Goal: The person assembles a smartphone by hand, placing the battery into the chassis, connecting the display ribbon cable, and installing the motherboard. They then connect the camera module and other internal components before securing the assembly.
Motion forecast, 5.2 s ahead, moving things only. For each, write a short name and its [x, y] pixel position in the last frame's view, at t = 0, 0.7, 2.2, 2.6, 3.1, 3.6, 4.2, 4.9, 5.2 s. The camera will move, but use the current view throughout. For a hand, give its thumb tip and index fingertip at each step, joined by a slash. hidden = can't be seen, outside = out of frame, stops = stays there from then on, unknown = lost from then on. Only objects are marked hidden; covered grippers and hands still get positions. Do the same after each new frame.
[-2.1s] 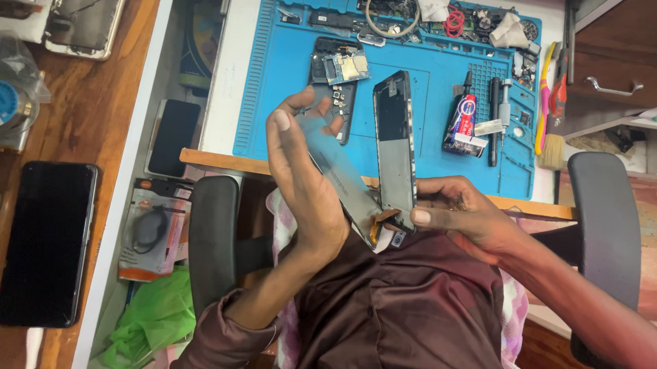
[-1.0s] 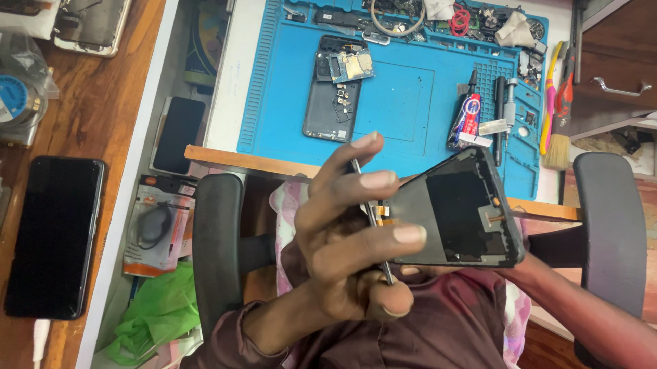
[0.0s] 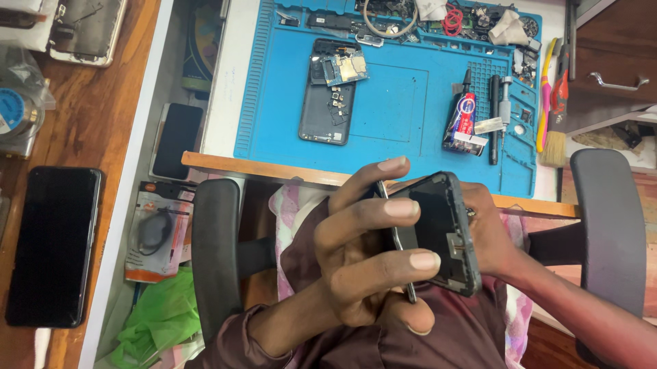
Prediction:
phone chassis with battery: [436, 231] [422, 241] [386, 157] [398, 166] [344, 148] [352, 162] [364, 175] [363, 143] [342, 137]
phone display panel: [395, 239] [408, 241] [363, 136] [386, 150] hidden hidden hidden hidden hidden
orange ribbon cable: [407, 218] [438, 218] [433, 215] [432, 222] [399, 224] [381, 205] [381, 180] [389, 137] [369, 142]
left hand: [420, 333]/[420, 253] [426, 328]/[404, 257] [373, 103]/[374, 85] [350, 128]/[378, 87] [351, 102]/[344, 42] [345, 108]/[351, 65] [343, 113]/[365, 90] [359, 117]/[384, 118] [325, 104]/[352, 85]
right hand: [416, 255]/[408, 208] [406, 265]/[399, 198] [401, 233]/[380, 197] [406, 248]/[392, 215] [430, 220]/[399, 169] [398, 213]/[392, 194] [412, 202]/[404, 191] [425, 184]/[420, 169] [392, 231]/[405, 217]

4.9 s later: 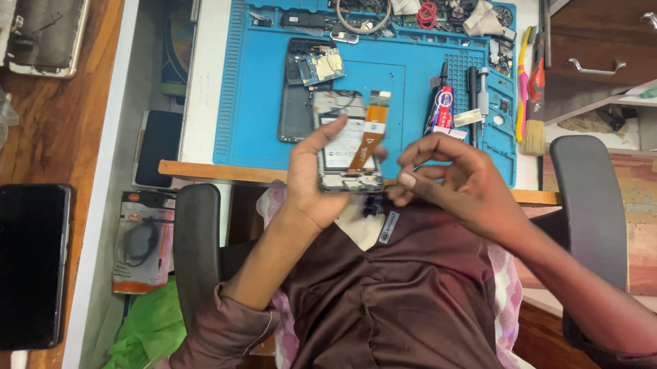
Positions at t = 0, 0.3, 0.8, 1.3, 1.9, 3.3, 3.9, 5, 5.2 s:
phone chassis with battery: [346, 141] [323, 136] [324, 130] [327, 132] [355, 145] [354, 145] [376, 111] [377, 115] [376, 118]
orange ribbon cable: [372, 133] [351, 140] [346, 133] [360, 128] [394, 182] [400, 170] [424, 190] [406, 199] [402, 140]
small blue charging board: [373, 209] [373, 209] [376, 209] [412, 196] [377, 200] [373, 197] hidden [394, 180] [393, 174]
left hand: [339, 115]/[365, 115] [304, 104]/[331, 83] [300, 104]/[327, 79] [307, 107]/[330, 82] [349, 123]/[385, 100] [347, 123]/[384, 99] [399, 169]/[366, 83] [392, 175]/[360, 83] [396, 158]/[358, 90]
right hand: [409, 179]/[403, 165] [380, 228]/[392, 213] [390, 212]/[394, 194] [435, 174]/[419, 178] [404, 195]/[396, 180] [397, 189]/[435, 112] [424, 166]/[414, 143] [420, 163]/[413, 146] [421, 163]/[411, 149]

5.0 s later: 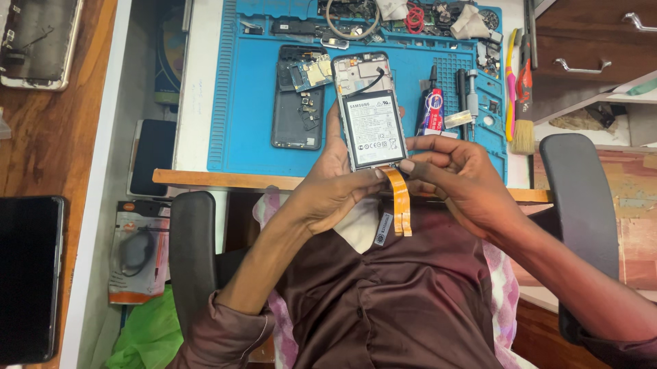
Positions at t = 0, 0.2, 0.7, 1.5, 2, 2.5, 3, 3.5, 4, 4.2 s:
phone chassis with battery: [370, 119] [369, 122] [371, 120] [373, 114] [388, 125] [373, 115] [377, 120] [378, 122] [371, 119] [372, 121]
orange ribbon cable: [400, 201] [394, 143] [390, 130] [385, 124] [403, 141] [391, 131] [395, 135] [401, 142] [383, 132] [396, 149]
left hand: [385, 177]/[352, 88] [389, 161]/[350, 94] [389, 162]/[353, 92] [385, 161]/[358, 89] [395, 180]/[365, 100] [386, 171]/[347, 90] [389, 176]/[358, 92] [394, 184]/[373, 94] [392, 179]/[363, 86] [392, 177]/[366, 94]
right hand: [413, 165]/[406, 148] [415, 165]/[405, 151] [407, 168]/[401, 155] [405, 167]/[394, 150] [407, 183]/[400, 176] [403, 170]/[392, 157] [401, 172]/[390, 164] [401, 182]/[396, 186] [418, 163]/[394, 162] [413, 162]/[394, 174]

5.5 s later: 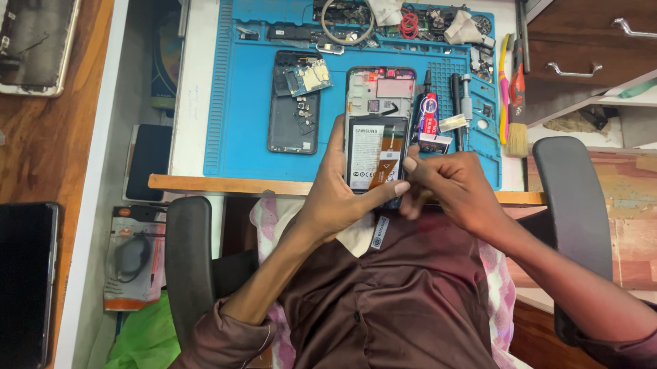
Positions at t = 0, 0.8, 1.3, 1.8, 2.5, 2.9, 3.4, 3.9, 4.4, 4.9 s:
phone chassis with battery: [377, 137] [386, 163] [382, 155] [377, 163] [334, 134] [355, 147] [358, 149] [379, 157] [387, 165] [382, 157]
orange ribbon cable: [389, 156] [393, 181] [390, 172] [387, 182] [361, 214] [394, 232] [400, 242] [398, 188] [396, 178] [398, 167]
small blue charging board: [388, 203] [385, 228] [383, 216] [371, 223] [351, 193] [365, 207] [377, 206] [378, 219] [384, 228] [378, 219]
left hand: [402, 187]/[370, 108] [398, 169]/[397, 137] [380, 149]/[384, 124] [361, 137]/[372, 102] [342, 125]/[332, 91] [368, 145]/[339, 99] [375, 148]/[337, 93] [395, 159]/[368, 96] [400, 186]/[388, 123] [399, 184]/[375, 109]
right hand: [412, 162]/[405, 193] [421, 146]/[411, 142] [391, 177]/[390, 134] [396, 185]/[407, 152] [394, 223]/[403, 165] [384, 222]/[372, 205] [395, 221]/[383, 210] [399, 191]/[401, 180] [404, 160]/[422, 127] [416, 159]/[424, 145]

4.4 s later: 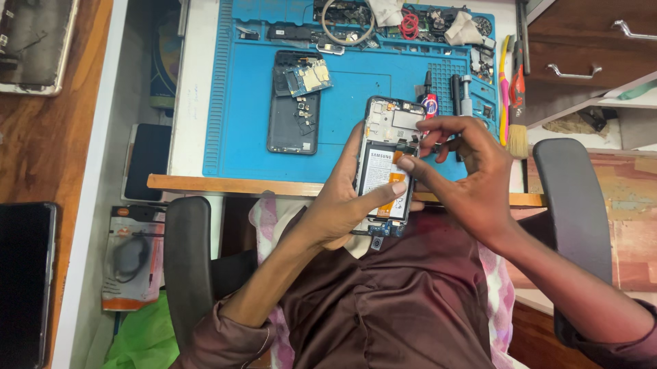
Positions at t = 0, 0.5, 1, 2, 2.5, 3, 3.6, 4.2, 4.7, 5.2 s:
phone chassis with battery: [387, 166] [381, 158] [302, 121] [280, 123] [359, 151] [359, 155] [354, 159] stops
orange ribbon cable: [396, 179] [397, 168] [324, 126] [291, 127] [366, 157] [365, 143] [360, 163] stops
small blue charging board: [384, 229] [378, 220] [327, 178] [315, 164] [366, 199] stops
blue motherboard with metal shields: [308, 78] [308, 78] [319, 73] [341, 63] [408, 103] [401, 103] [378, 80] [234, 102] [245, 109] [258, 108]
black plastic motherboard cover: [282, 81] [282, 81] [282, 81] [282, 81] [282, 81] [282, 81] [282, 81] [285, 75] [317, 33] hidden
left hand: [400, 186]/[388, 123] [399, 185]/[375, 109] [333, 129]/[299, 72] [302, 120]/[276, 92] [372, 150]/[350, 116] [374, 150]/[323, 115] [316, 86]/[333, 65] [182, 75]/[215, 58] [199, 80]/[232, 50] [219, 74]/[250, 49]
right hand: [404, 161]/[423, 128] [416, 160]/[424, 146] [390, 122]/[390, 101] [327, 49]/[324, 33] [426, 101]/[419, 92] [415, 101]/[409, 91] [398, 71]/[389, 62] [264, 106]/[263, 58] [294, 17]/outside [279, 87]/[277, 77]

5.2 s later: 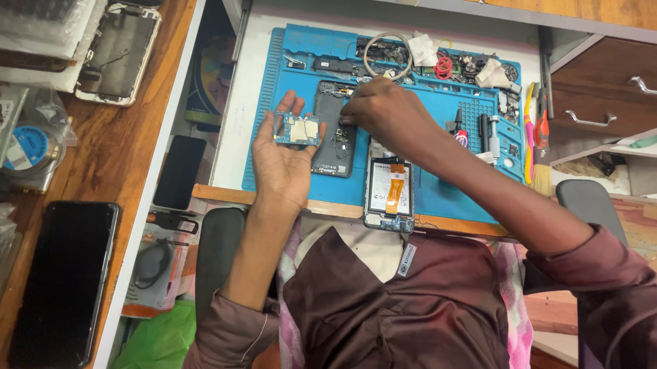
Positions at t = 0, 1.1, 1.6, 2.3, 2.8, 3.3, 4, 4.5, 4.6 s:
blue motherboard with metal shields: [298, 130] [381, 145] [383, 149] [380, 149] [381, 150] [377, 152] [386, 149] stops
tiny camera module: [343, 120] [406, 117] [391, 128] [389, 131] [389, 133] stops
left hand: [263, 96]/[292, 77] [393, 159]/[386, 105] [401, 162]/[387, 104] [399, 161]/[384, 106] [399, 163]/[384, 107] [397, 167]/[386, 110] [397, 162]/[389, 130] [398, 161]/[389, 115] [399, 162]/[387, 109]
right hand: [321, 113]/[319, 104] [414, 119]/[406, 113] [397, 130]/[390, 122] [394, 137]/[389, 119] [395, 138]/[391, 123] [395, 146]/[396, 131] [394, 138]/[395, 120] [394, 143]/[394, 127] [395, 141]/[394, 127]

